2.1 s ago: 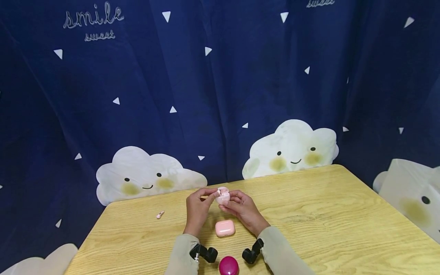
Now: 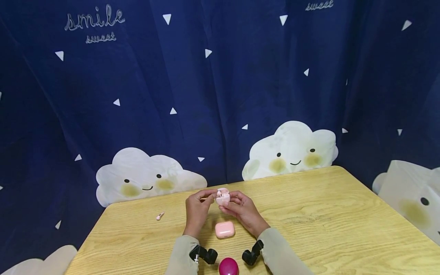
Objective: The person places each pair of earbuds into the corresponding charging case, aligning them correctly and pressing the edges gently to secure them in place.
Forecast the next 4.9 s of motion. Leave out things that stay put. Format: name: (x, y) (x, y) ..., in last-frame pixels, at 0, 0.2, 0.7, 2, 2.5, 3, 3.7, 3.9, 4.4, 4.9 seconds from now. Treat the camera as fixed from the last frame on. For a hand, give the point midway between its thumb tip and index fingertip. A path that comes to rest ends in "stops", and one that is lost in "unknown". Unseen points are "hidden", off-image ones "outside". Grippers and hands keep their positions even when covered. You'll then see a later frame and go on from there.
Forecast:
left hand: (218, 192) (218, 192) (219, 192) (219, 192) (219, 192) (218, 193) (200, 192) (188, 194) (163, 204) (155, 211)

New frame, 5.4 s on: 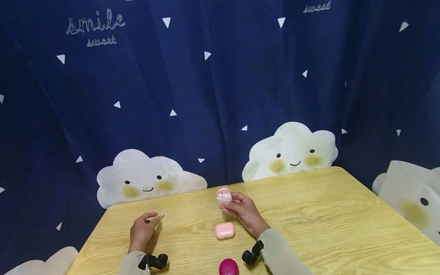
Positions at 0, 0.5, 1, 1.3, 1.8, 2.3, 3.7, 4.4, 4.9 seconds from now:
pink earbud: (161, 217) (162, 217) (162, 219) (163, 219) (165, 221) hidden hidden hidden (150, 219)
left hand: (160, 216) (162, 218) (163, 219) (164, 220) (166, 223) (165, 225) (157, 220) (151, 218) (158, 216)

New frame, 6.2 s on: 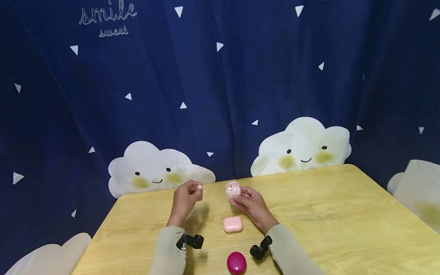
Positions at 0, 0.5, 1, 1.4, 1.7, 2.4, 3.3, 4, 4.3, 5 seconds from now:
pink earbud: (201, 189) (214, 178) (225, 181) (227, 182) (229, 182) (231, 185) (231, 186) stops
left hand: (204, 188) (218, 179) (228, 181) (230, 182) (231, 184) stops

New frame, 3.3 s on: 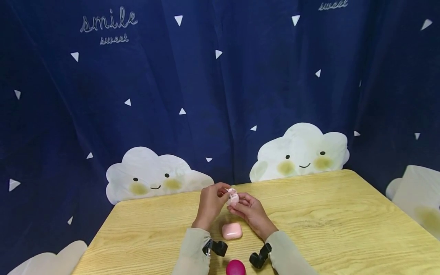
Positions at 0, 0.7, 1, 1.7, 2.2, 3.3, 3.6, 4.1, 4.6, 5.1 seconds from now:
left hand: (232, 191) (233, 191) (232, 192) (231, 192) (226, 198) (224, 202) stops

